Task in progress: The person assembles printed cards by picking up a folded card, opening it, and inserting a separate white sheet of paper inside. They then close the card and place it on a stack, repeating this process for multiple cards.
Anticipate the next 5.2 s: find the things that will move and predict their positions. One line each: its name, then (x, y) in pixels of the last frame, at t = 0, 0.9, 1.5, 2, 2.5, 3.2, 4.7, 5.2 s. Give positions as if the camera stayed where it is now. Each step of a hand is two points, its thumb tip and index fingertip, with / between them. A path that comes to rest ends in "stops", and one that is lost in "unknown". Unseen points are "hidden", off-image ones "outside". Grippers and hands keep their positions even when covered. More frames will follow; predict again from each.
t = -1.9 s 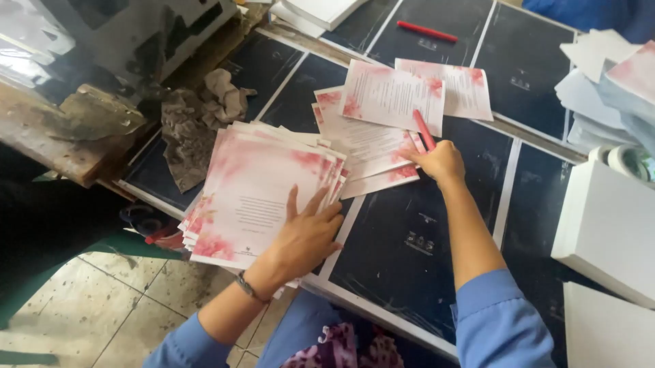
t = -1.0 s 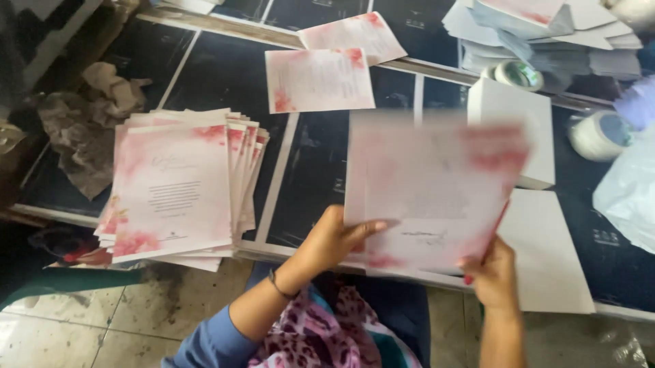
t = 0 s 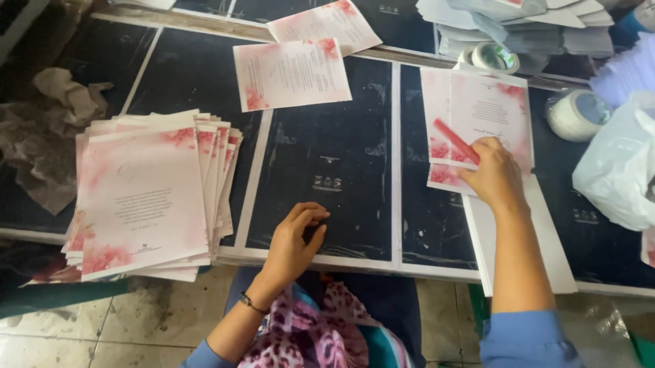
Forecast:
red marker: (456, 141) (460, 131) (462, 126) (345, 248) (445, 141) (329, 219) (408, 238) (583, 234)
pink floral folded card: (491, 121) (488, 117) (487, 121) (355, 226) (360, 224) (363, 238) (323, 209) (329, 214)
white insert sheet: (537, 240) (537, 240) (537, 240) (537, 240) (537, 240) (537, 240) (537, 240) (517, 249)
left hand: (324, 227)/(328, 214) (429, 203)/(421, 177) (415, 180)/(411, 162) (291, 263)/(293, 218) (266, 222)/(302, 212) (299, 256)/(314, 237) (224, 264)/(219, 256) (239, 243)/(235, 227)
right hand: (458, 178)/(467, 158) (453, 163)/(459, 151) (467, 146)/(473, 153) (340, 259)/(337, 260) (414, 152)/(414, 146) (302, 249)/(315, 248) (409, 266)/(413, 254) (540, 252)/(582, 260)

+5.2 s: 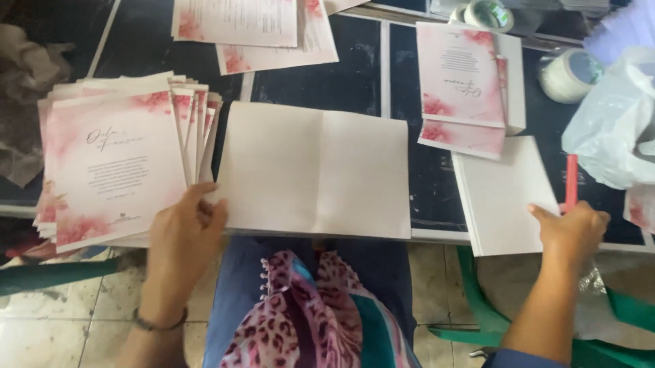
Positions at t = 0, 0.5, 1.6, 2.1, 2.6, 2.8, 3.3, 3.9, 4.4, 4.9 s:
red marker: (571, 184) (547, 269) (414, 158) (410, 163) (411, 164) (413, 166) (411, 162) (412, 165) (423, 187) (401, 180)
pink floral folded card: (317, 172) (312, 166) (312, 166) (295, 172) (301, 168) (302, 168) (304, 155) (307, 158) (303, 189) (340, 167)
pink floral card with printed text: hidden hidden (297, 70) (297, 30) (168, 26) (97, 23) stops
white insert sheet: (509, 196) (485, 178) (352, 160) (358, 171) (355, 171) (357, 168) (362, 159) (357, 160) (359, 190) hidden
left hand: (224, 204)/(219, 188) (314, 200)/(320, 191) (308, 172)/(311, 152) (275, 57)/(280, 45) unknown
right hand: (529, 205)/(569, 210) (525, 233)/(528, 212) (396, 189)/(413, 185) (393, 191)/(415, 188) (396, 194)/(416, 190) (396, 193)/(418, 191) (398, 193)/(413, 184) (398, 195)/(417, 186) (402, 216)/(420, 211) (383, 207)/(393, 194)

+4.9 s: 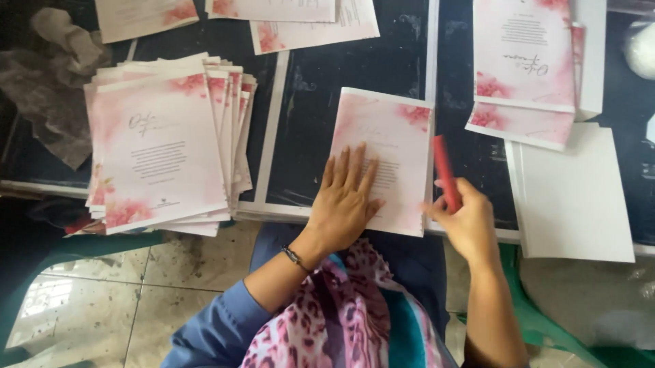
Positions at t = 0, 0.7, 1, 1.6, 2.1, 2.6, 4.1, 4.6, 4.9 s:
red marker: (446, 174) (427, 189) (427, 191) (321, 212) (327, 183) (418, 168) (644, 145) (410, 94) (387, 151)
pink floral folded card: (383, 160) (380, 159) (382, 160) (382, 157) (383, 160) (384, 164) (160, 133) stops
pink floral folded card: (524, 51) (524, 51) (524, 51) (524, 51) (524, 51) (524, 51) (453, 125) (387, 182) (415, 179)
left hand: (383, 203)/(375, 162) (389, 206)/(382, 161) (389, 207)/(383, 162) (399, 263)/(406, 250) (391, 275)/(400, 257) (356, 219)/(333, 176) (312, 148)/(290, 95) (303, 172)/(338, 149) (333, 183)/(350, 165)
right hand: (424, 202)/(437, 188) (414, 220)/(432, 214) (417, 221)/(433, 216) (385, 177)/(369, 169) (380, 192)/(356, 183) (397, 174)/(419, 193) (579, 95)/(585, 106) (395, 117)/(416, 119) (339, 169)/(349, 170)

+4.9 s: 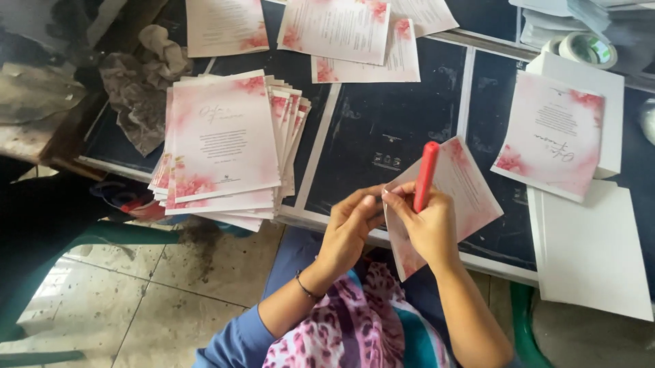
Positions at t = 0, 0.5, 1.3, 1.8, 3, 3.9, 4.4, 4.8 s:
red marker: (425, 177) (514, 214) outside hidden (490, 197) (458, 213) (488, 191) (382, 135)
pink floral folded card: (448, 204) (404, 176) (394, 183) (396, 184) (380, 177) (412, 184) (408, 184) (406, 180)
white insert sheet: (594, 247) (594, 247) (590, 246) hidden (444, 192) hidden hidden hidden
left hand: (373, 199)/(388, 186) (307, 196)/(304, 186) (332, 214)/(318, 189) (392, 223)/(397, 209) (381, 232)/(389, 228) (422, 231)/(426, 194) (420, 230)/(426, 202) (419, 282)/(436, 264)
right hand: (379, 187)/(388, 190) (483, 237)/(486, 229) (612, 262)/outside unknown

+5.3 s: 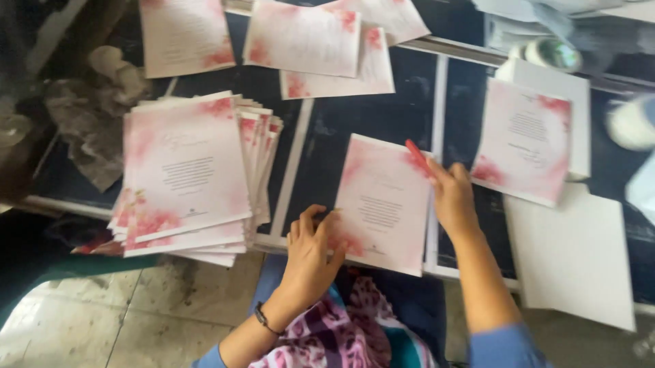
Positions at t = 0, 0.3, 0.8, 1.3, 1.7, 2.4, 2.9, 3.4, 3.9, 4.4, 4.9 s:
red marker: (421, 160) (403, 203) (498, 179) (535, 139) (370, 204) (367, 205) (528, 230) (628, 238) (593, 324) (514, 228) (505, 228)
pink floral folded card: (384, 202) (384, 205) (214, 167) stops
pink floral folded card: (524, 141) (524, 141) (537, 128) (436, 216) (416, 234) (415, 236) (400, 186) (382, 198) (382, 199) (340, 183) (339, 180)
white insert sheet: (578, 256) (578, 256) (578, 256) (578, 256) (578, 256) (578, 256) (578, 256) (578, 249) (545, 217) (437, 203) (436, 202)
left hand: (343, 246)/(333, 216) (355, 232)/(334, 207) (177, 187)/(157, 163) (328, 204)/(361, 186) (330, 221)/(355, 199) (348, 236)/(358, 213) (301, 209)/(294, 205) (296, 235)/(296, 222) (369, 231)/(376, 217) (377, 241)/(377, 226) (374, 241)/(376, 227)
right hand: (431, 180)/(414, 162) (428, 222)/(405, 195) (537, 190)/(533, 169) (515, 167)/(517, 157) (343, 224)/(365, 218) (352, 229)/(359, 232) (491, 251)/(498, 245) (573, 254)/(605, 268) (604, 278)/(612, 258) (475, 229)/(487, 216) (469, 229)/(481, 217)

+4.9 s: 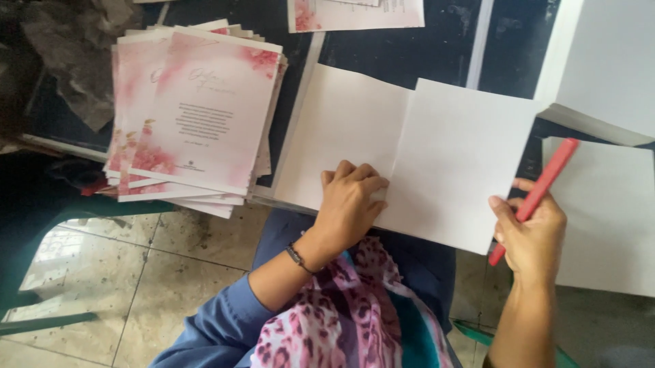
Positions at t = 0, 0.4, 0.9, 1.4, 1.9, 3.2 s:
red marker: (536, 198) (504, 172) (502, 176) (489, 189) (427, 172) (477, 163)
pink floral folded card: (348, 133) (368, 148) (390, 159) (425, 166) (422, 160) (435, 162)
white insert sheet: (458, 164) (470, 168) (503, 169) hidden hidden hidden
left hand: (383, 204)/(386, 188) (381, 230)/(393, 223) (337, 208)/(345, 199) (437, 218)/(438, 176) (438, 276)/(449, 251) (403, 202)/(379, 158)
right hand: (493, 197)/(509, 184) (481, 197)/(499, 189) (474, 207)/(494, 201) (483, 212)/(497, 198) (447, 195)/(453, 185) (494, 192)/(495, 167)

